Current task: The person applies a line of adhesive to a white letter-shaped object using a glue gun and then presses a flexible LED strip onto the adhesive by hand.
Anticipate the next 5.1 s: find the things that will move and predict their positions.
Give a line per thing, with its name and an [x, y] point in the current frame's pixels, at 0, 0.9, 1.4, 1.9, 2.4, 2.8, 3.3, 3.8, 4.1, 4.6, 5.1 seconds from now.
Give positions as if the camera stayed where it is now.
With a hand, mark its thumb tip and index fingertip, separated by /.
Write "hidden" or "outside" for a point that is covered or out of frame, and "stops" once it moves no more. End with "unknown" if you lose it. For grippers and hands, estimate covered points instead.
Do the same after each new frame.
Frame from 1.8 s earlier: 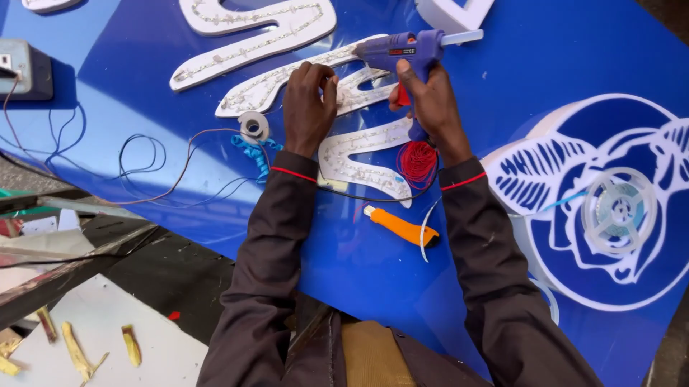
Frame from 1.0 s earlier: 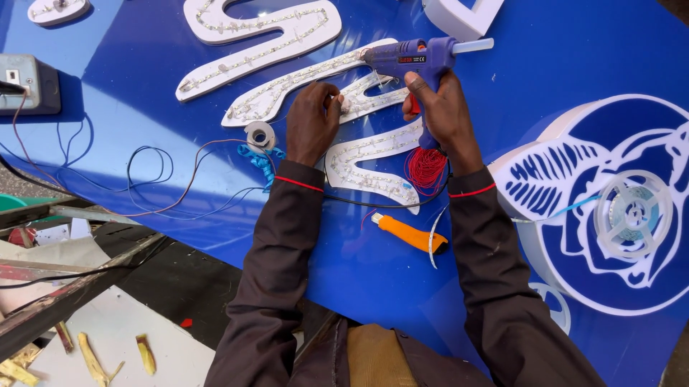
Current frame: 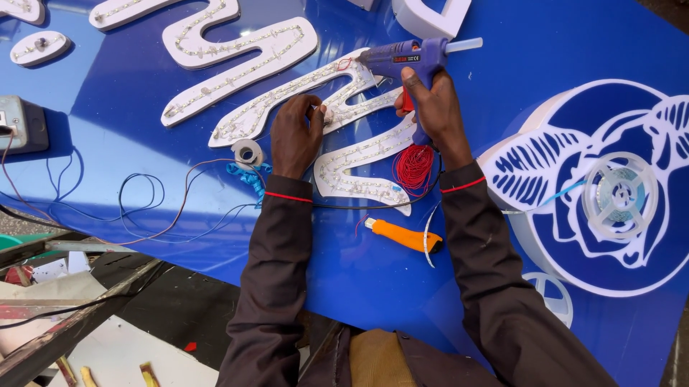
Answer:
purple hot glue gun: [417, 61] [410, 61] [412, 67] [416, 65] [469, 90] [409, 79] [412, 79] [405, 76] [411, 79] [451, 86] [490, 140]
left hand: [322, 106]/[321, 108] [327, 108]/[325, 109] [328, 107]/[325, 109] [332, 108]/[329, 111] [337, 109]/[334, 108] [336, 111]/[333, 114] [335, 109]/[332, 112] [335, 108]/[332, 112] [334, 108]/[332, 106] [337, 109]/[334, 108] [345, 110]/[342, 110]
right hand: [405, 68]/[403, 69] [397, 71]/[395, 60] [399, 78]/[400, 65] [403, 74]/[401, 62] [456, 94]/[451, 97] [400, 87]/[398, 75] [400, 87]/[394, 81] [393, 86]/[394, 75] [401, 84]/[396, 92] [440, 90]/[432, 95] [479, 142]/[471, 152]

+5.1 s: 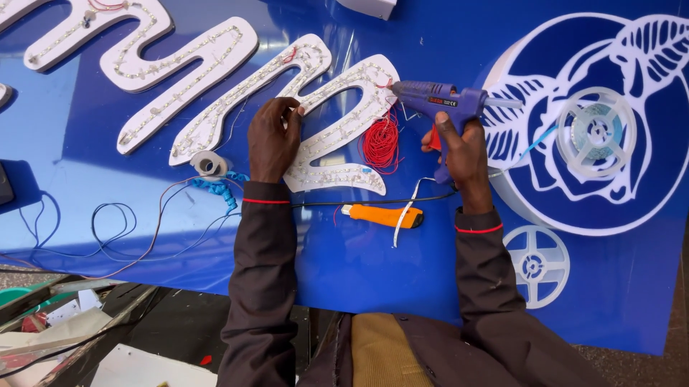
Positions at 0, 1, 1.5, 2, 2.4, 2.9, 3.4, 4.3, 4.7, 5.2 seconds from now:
purple hot glue gun: [450, 105] [448, 104] [434, 100] [438, 98] [444, 97] [451, 97] [452, 94] [449, 104] [445, 118] [443, 121]
left hand: [300, 104]/[299, 105] [302, 105]/[301, 106] [397, 166]/[398, 135] [399, 180]/[406, 159] [400, 180]/[405, 161] [400, 180]/[405, 160] [399, 180]/[405, 160] [400, 180]/[407, 158] [405, 179]/[406, 156] [402, 240]/[418, 225]
right hand: [438, 110]/[435, 121] [435, 112]/[431, 132] [422, 108]/[422, 124] [425, 105]/[425, 122] [431, 104]/[430, 119] [438, 104]/[436, 120] [440, 100]/[435, 116] [435, 109]/[426, 135] [428, 130]/[426, 134] [458, 136]/[419, 129]

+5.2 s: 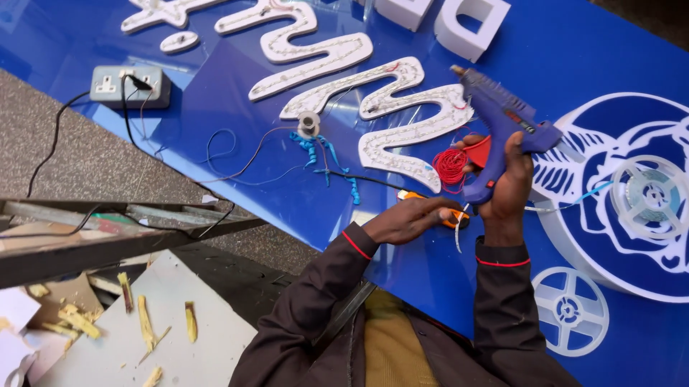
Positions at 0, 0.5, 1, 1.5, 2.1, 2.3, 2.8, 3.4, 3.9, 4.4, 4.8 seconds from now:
purple hot glue gun: [508, 124] [536, 120] [439, 161] [267, 286] [242, 337] [268, 316] [297, 288] [317, 284] [315, 286] [269, 286] [282, 251]
left hand: [449, 210]/[465, 208] [439, 254]/[443, 202] [344, 231]/[355, 215] [251, 369]/[256, 343] [253, 368]/[265, 319] [296, 313]/[291, 292] [320, 305]/[315, 291] [338, 308]/[331, 286] [326, 317]/[326, 297] [277, 319]/[271, 311] [292, 287]/[286, 283]
right hand: [519, 136]/[485, 130] [546, 137]/[508, 121] [434, 189]/[414, 165] [284, 328]/[260, 302] [270, 333]/[247, 317] [301, 314]/[275, 309] [370, 276]/[369, 271] [396, 263]/[360, 262] [400, 246]/[385, 248] [416, 247]/[403, 252] [425, 257]/[409, 262]

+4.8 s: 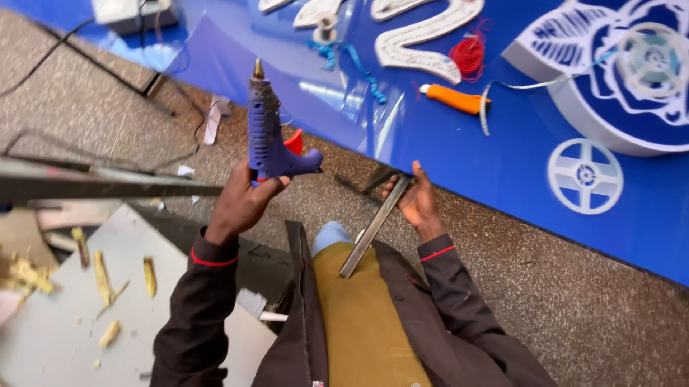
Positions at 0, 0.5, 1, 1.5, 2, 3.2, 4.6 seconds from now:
purple hot glue gun: [270, 145] [353, 107] [375, 112] [341, 125] [343, 120] [430, 88] [411, 56]
left hand: [286, 182]/[280, 180] [354, 145]/[348, 142] [369, 148]/[370, 141] [333, 160]/[339, 150] [333, 153]/[338, 149] [409, 115]/[412, 112] [402, 87]/[400, 90]
right hand: [416, 162]/[401, 174] [414, 158]/[398, 171] [418, 161]/[400, 175] [417, 161]/[394, 177] [474, 183]/[461, 188] [404, 186]/[401, 192] [415, 168]/[412, 173]

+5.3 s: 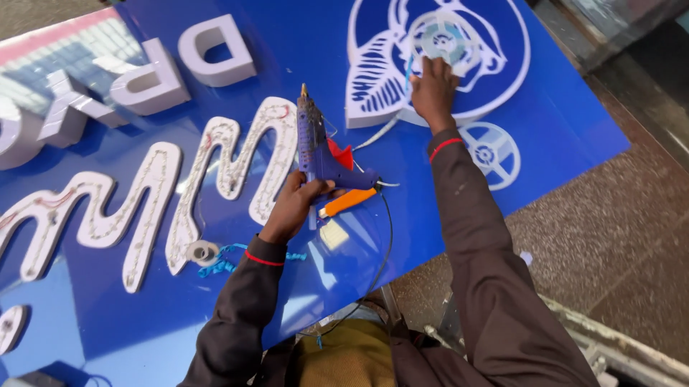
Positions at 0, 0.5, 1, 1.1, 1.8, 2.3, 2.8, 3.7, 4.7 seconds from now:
purple hot glue gun: [319, 156] [183, 224] [0, 285] [7, 301] [197, 247] [213, 129] [305, 141] [320, 88] [195, 217]
plastic reel with LED strip: [442, 43] [328, 63] [236, 86] [204, 126] [212, 205] stops
small solder wire spool: [202, 253] [202, 253] [202, 253] [202, 253] [202, 253] [200, 249] [35, 284] [328, 195] [328, 195]
curly blue backing tape: [221, 264] [221, 264] [221, 264] [221, 264] [221, 264] [221, 264] [125, 290] [261, 219] hidden
left hand: [327, 184]/[321, 184] [202, 254]/[202, 254] [31, 314]/[20, 281] [49, 321]/[39, 293] [189, 289]/[195, 257] [221, 258]/[187, 234] [73, 267]/[34, 269] [292, 216]/[266, 183] [139, 279]/[133, 277]
right hand: [413, 77]/[422, 58] [358, 96]/[356, 103] [251, 121]/[270, 119] [244, 165]/[256, 156] [208, 258]/[188, 240] [216, 145]/[208, 142] [307, 156]/[292, 147] [305, 66]/[301, 60] [202, 227]/[206, 241]

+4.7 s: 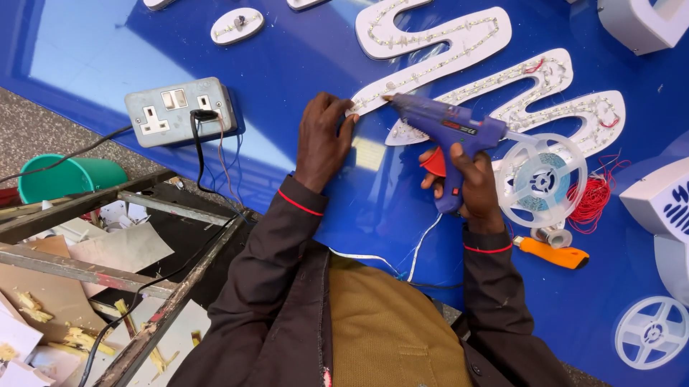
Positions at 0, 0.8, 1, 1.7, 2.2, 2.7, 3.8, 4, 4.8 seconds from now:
purple hot glue gun: [458, 129] [441, 129] [432, 134] [430, 132] [423, 137] [457, 129] [485, 140] [463, 133] [452, 126]
left hand: [354, 112]/[351, 104] [352, 101]/[354, 106] [352, 100]/[350, 107] [345, 102]/[348, 110] [353, 104]/[351, 115] [352, 103]/[349, 113] [372, 100]/[371, 116] [359, 100]/[362, 113] [360, 102]/[366, 111]
right hand: [456, 146]/[431, 151] [429, 140]/[414, 155] [420, 150]/[406, 163] [415, 146]/[399, 162] [408, 151]/[394, 160] [447, 141]/[425, 150] [473, 154]/[448, 160] [450, 144]/[426, 153] [443, 141]/[426, 151]

